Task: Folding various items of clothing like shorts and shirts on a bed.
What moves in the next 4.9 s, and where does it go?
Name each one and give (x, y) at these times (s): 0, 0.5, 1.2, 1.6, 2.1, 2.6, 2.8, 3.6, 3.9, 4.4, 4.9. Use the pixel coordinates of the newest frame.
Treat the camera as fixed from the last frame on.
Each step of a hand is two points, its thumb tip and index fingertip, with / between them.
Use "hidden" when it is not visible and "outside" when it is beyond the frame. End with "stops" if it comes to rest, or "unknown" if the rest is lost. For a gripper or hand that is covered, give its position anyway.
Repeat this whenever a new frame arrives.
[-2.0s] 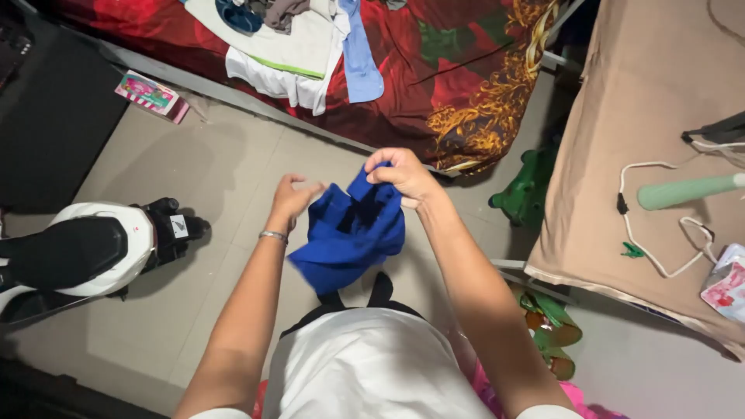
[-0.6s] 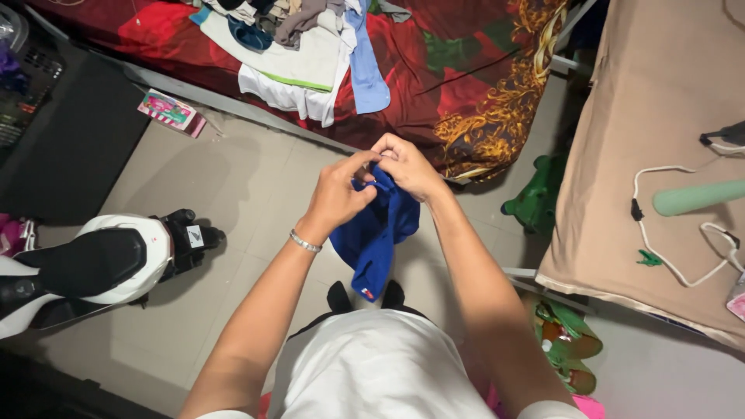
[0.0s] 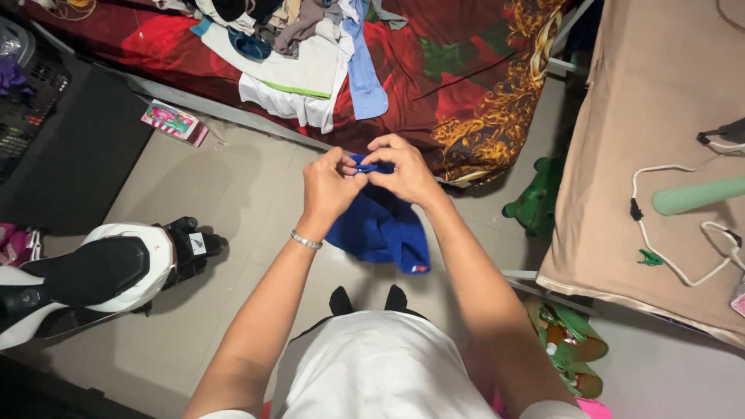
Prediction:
royal blue trousers: (375, 223) (373, 203) (366, 203) (355, 211) (368, 198) (365, 204) (369, 207) (359, 184) (362, 184) (371, 179) (367, 176)
left hand: (359, 174)/(353, 166) (355, 175)/(354, 166) (342, 173)/(345, 167) (283, 200)/(288, 198) (326, 185)/(331, 179) (350, 182)/(350, 171) (346, 184)/(348, 173) (293, 158)/(294, 155) (290, 163)/(290, 158) (299, 150)/(311, 150) (298, 136)/(303, 142)
right hand: (369, 179)/(365, 164) (371, 168)/(366, 157) (405, 209)/(397, 198) (428, 189)/(430, 194) (412, 159)/(418, 164) (373, 175)/(370, 169) (372, 177)/(371, 170) (421, 195)/(418, 177) (433, 166)/(452, 160) (472, 151)/(468, 148) (467, 161)/(467, 152)

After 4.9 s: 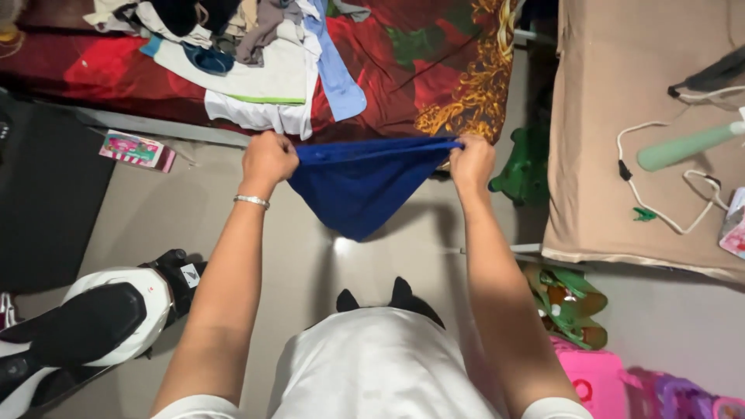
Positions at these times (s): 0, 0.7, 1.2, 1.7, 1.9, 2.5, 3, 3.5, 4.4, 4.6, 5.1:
royal blue trousers: (363, 180) (409, 39) (401, 12) (382, 35) (383, 67) (379, 89) (376, 100) (376, 102) (373, 120) (374, 97) (380, 48)
left hand: (286, 151)/(292, 156) outside outside outside (353, 86)/(345, 82) (350, 143)/(340, 144) (337, 127)/(337, 131) (359, 152)/(353, 151) (356, 196)/(331, 185) (352, 159)/(353, 155) (363, 79)/(341, 78)
right hand: (458, 149)/(458, 140) (503, 8)/outside outside (423, 20)/(431, 13) (409, 81)/(415, 81) (397, 145)/(414, 142) (398, 149)/(414, 146) (375, 151)/(387, 146) (377, 190)/(398, 175) (387, 159)/(402, 149) (415, 83)/(412, 94)

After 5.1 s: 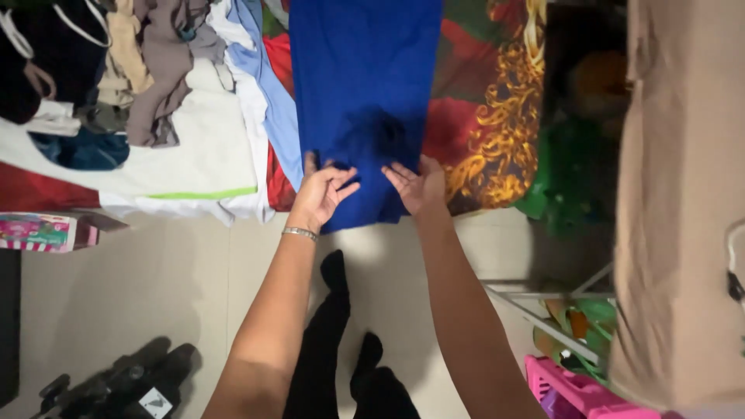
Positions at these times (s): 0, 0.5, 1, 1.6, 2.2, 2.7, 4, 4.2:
royal blue trousers: (363, 105) (361, 127) (363, 150) (374, 30) (370, 17) (365, 32) outside outside
left hand: (347, 175)/(310, 156) (338, 235)/(325, 222) (325, 224)/(318, 231) (341, 109)/(340, 88) (369, 34)/(346, 13) (380, 66)/(348, 66) (346, 27)/(319, 20) (320, 33)/(311, 37)
right hand: (421, 154)/(415, 156) (392, 223)/(400, 215) (400, 229)/(408, 227) (428, 117)/(436, 95) (384, 48)/(404, 30) (384, 67)/(409, 67) (407, 57)/(452, 55) (408, 54)/(454, 50)

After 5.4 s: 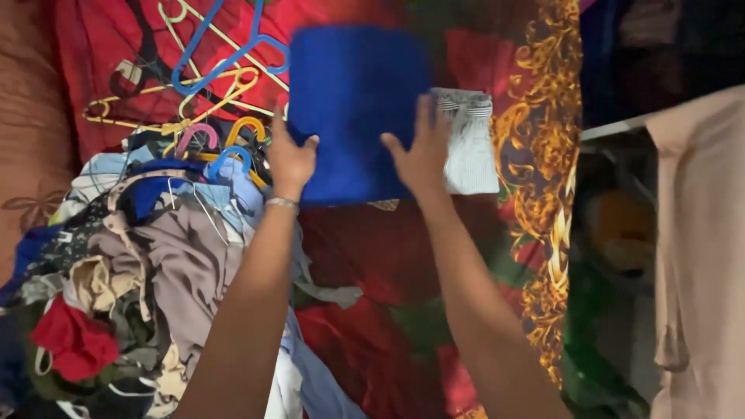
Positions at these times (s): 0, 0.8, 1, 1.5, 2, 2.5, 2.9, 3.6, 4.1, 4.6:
royal blue trousers: (355, 114) (351, 108) (350, 109) (342, 132) stops
mauve-grey garment: (186, 274) (186, 274) (186, 274) (186, 274) (206, 260) (163, 294) (176, 284) (177, 265) (182, 261) (137, 271)
off-white shorts: hidden hidden hidden hidden hidden (203, 252) (234, 226) (220, 246) (195, 237) hidden
thin wire hanger: hidden hidden hidden hidden hidden hidden hidden (204, 193) (185, 201) (158, 250)
left hand: (316, 136)/(278, 104) (344, 131)/(334, 106) (356, 165)/(347, 138) (247, 290)/(213, 269) (216, 347)/(171, 323) (159, 350)/(103, 319) (167, 312)/(125, 295) (189, 300)/(157, 279) (184, 289)/(166, 271) (175, 285)/(155, 276)
right hand: (383, 130)/(425, 93) (349, 155)/(356, 123) (356, 154)/(369, 126) (234, 266)/(244, 242) (222, 316)/(229, 289) (124, 335)/(125, 326) (255, 262)/(282, 251) (234, 270)/(242, 253) (231, 248)/(240, 240) (188, 303)/(194, 281)

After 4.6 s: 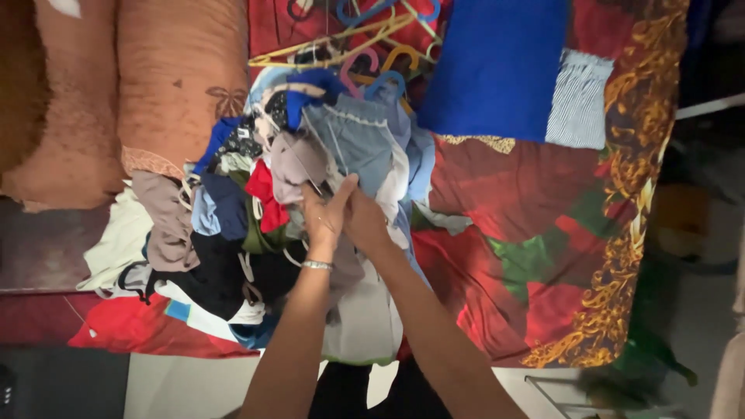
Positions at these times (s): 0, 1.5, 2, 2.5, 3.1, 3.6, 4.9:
mauve-grey garment: (300, 169) (319, 192) (326, 189) stops
off-white shorts: hidden (359, 153) (435, 181) (594, 170) (501, 266) (492, 267) (492, 267)
thin wire hanger: (328, 149) hidden (504, 129) (674, 198) (483, 232) (490, 189) hidden
left hand: (353, 174)/(318, 174) (305, 167)/(311, 174) (481, 199)/(449, 173) (709, 307)/(679, 289) (445, 207)/(453, 215) (507, 239)/(496, 254) (452, 214)/(438, 183)
right hand: (343, 201)/(343, 186) (405, 185)/(404, 179) (554, 234)/(553, 226) (692, 345)/(679, 329) (598, 278)/(594, 273) (530, 306)/(517, 267) (447, 203)/(453, 197)

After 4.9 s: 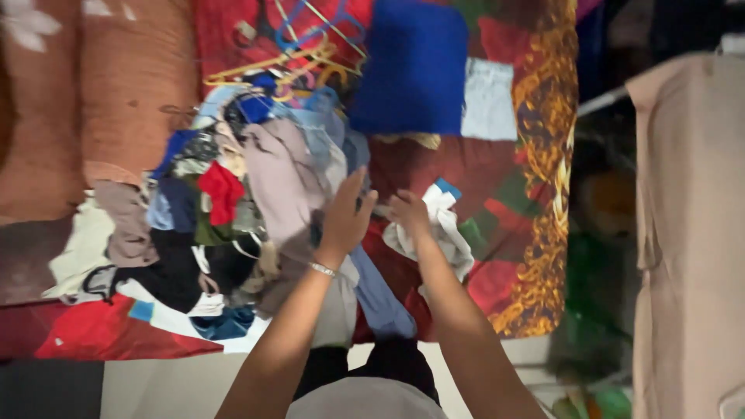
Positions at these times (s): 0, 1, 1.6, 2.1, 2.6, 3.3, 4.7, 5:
off-white shorts: (442, 239) (432, 252) (429, 339) (449, 403) outside outside outside outside
left hand: (376, 191)/(365, 167) (427, 274)/(394, 259) (428, 406)/(423, 391) outside/(444, 409) outside outside outside outside
right hand: (392, 195)/(399, 190) (398, 291)/(397, 283) (448, 341)/(475, 318) outside/(490, 408) outside/(500, 401) outside outside outside

